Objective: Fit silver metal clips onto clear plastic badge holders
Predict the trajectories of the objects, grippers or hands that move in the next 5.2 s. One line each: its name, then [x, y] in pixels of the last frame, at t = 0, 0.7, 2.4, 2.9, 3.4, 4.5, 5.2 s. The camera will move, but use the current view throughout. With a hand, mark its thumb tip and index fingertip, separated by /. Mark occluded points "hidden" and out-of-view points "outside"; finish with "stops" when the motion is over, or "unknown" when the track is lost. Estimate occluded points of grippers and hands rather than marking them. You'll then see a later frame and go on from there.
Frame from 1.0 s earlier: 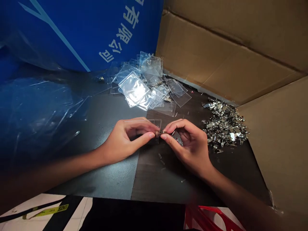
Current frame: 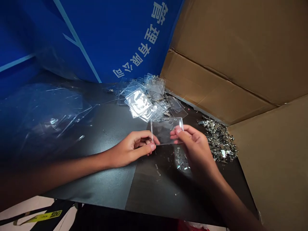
clear plastic badge holder: [167, 131] [174, 109] hidden hidden hidden hidden hidden
clear plastic badge holder: hidden hidden hidden hidden hidden [119, 127] [137, 139]
left hand: [158, 147]/[159, 147] [156, 151]/[154, 157] [85, 124]/[97, 104] unknown
right hand: [173, 129]/[174, 130] [173, 103]/[175, 102] [199, 135]/[201, 130] [197, 140]/[198, 137] [196, 140]/[196, 137] [195, 138]/[194, 137] [189, 135]/[188, 127]

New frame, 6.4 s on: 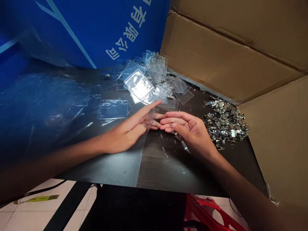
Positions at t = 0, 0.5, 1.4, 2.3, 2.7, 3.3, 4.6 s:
clear plastic badge holder: [149, 121] [147, 124] [153, 129] [152, 125] [152, 126] [151, 124] [152, 112]
silver metal clip: [173, 130] [166, 128] [160, 134] [164, 134] [165, 133] [166, 136] hidden
left hand: [153, 129]/[163, 101] [156, 127]/[159, 106] [160, 131]/[157, 110] [163, 133]/[158, 104] [165, 134]/[158, 104] [164, 136]/[157, 107] [160, 123]/[149, 128]
right hand: [168, 122]/[165, 116] [163, 129]/[160, 124] [156, 138]/[160, 134] [160, 137]/[153, 136] [160, 137]/[154, 137] [157, 145]/[154, 139] [163, 113]/[165, 117]

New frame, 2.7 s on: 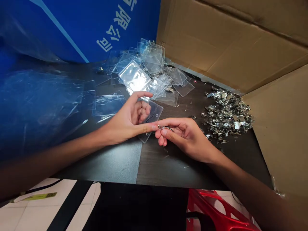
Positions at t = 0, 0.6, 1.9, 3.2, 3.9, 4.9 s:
clear plastic badge holder: [149, 121] [148, 119] [148, 106] hidden hidden hidden
clear plastic badge holder: hidden hidden hidden [110, 102] hidden [146, 128]
left hand: [163, 128]/[155, 97] [162, 130]/[154, 100] [156, 117]/[146, 123] [111, 114]/[113, 103] unknown
right hand: [157, 131]/[151, 132] [154, 140]/[152, 135] [160, 106]/[163, 111] [193, 121]/[193, 111] [199, 126]/[196, 122] [191, 118]/[190, 120]

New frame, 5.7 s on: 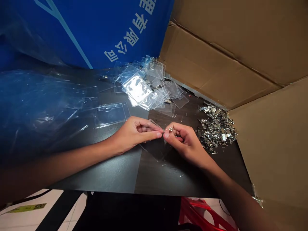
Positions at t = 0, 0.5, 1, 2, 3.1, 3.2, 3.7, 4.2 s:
clear plastic badge holder: [156, 139] [149, 130] [149, 130] [148, 130] [155, 124] [152, 122] [151, 129] [151, 135]
silver metal clip: [172, 131] [173, 128] [171, 131] [161, 135] [169, 133] [170, 132] [167, 129] [167, 132]
left hand: [164, 135]/[164, 132] [162, 133]/[167, 124] [160, 137]/[164, 124] [159, 145]/[162, 124] [158, 130]/[158, 128] [157, 128]/[156, 126] [163, 135]/[154, 136] [161, 135]/[154, 138]
right hand: [162, 135]/[167, 138] [161, 132]/[167, 134] [159, 136]/[162, 138] [162, 139]/[160, 145] [162, 132]/[170, 140] [165, 132]/[167, 139] [169, 131]/[164, 134] [169, 132]/[164, 135]

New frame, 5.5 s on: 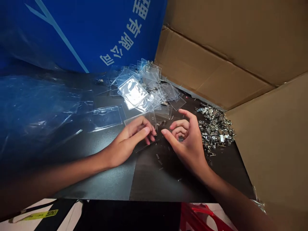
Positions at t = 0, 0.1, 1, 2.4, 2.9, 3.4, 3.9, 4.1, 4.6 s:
clear plastic badge holder: [141, 132] [141, 130] [167, 75] hidden hidden hidden hidden hidden hidden
silver metal clip: [160, 124] [153, 123] hidden hidden hidden hidden hidden hidden hidden
clear plastic badge holder: [106, 118] [106, 118] [106, 118] [111, 118] [131, 130] [150, 146] [148, 134] [142, 130] [140, 130]
silver metal clip: hidden hidden hidden hidden [176, 134] hidden hidden hidden [167, 133]
left hand: [154, 127]/[153, 135] [151, 122]/[151, 131] [147, 135]/[147, 143] [114, 116]/[119, 111] [138, 123]/[140, 125] [156, 141]/[152, 134] [156, 136]/[165, 120] [154, 129]/[159, 120] [146, 137]/[154, 122]
right hand: [165, 130]/[175, 114] [167, 129]/[175, 116] [175, 75]/[171, 76] [184, 128]/[175, 129] [172, 132]/[170, 136] [157, 135]/[158, 137] [158, 133]/[164, 136] [158, 132]/[159, 138] [162, 135]/[154, 128]

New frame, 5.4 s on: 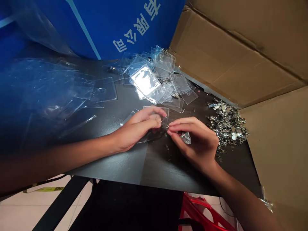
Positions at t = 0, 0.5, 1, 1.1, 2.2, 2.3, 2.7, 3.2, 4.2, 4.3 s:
clear plastic badge holder: [154, 123] [153, 122] [156, 125] [156, 125] [160, 123] [159, 122] [158, 121] [159, 121] [198, 68] [191, 59]
silver metal clip: [167, 128] [165, 126] [170, 127] [171, 127] [179, 124] [178, 125] [178, 124] [175, 122] [182, 69] [178, 68]
left hand: [165, 123]/[166, 117] [166, 127]/[160, 120] [168, 136]/[165, 125] [167, 135]/[166, 124] [165, 126]/[177, 129] [163, 127]/[175, 129] [163, 125]/[175, 125] [167, 119]/[176, 120] [147, 125]/[149, 112] [147, 125]/[146, 114]
right hand: [170, 131]/[168, 132] [171, 132]/[164, 131] [170, 128]/[172, 124] [172, 128]/[173, 124] [180, 126]/[181, 121] [177, 127]/[177, 120] [176, 126]/[175, 124] [175, 124]/[174, 119] [200, 67]/[197, 65] [192, 61]/[189, 58]

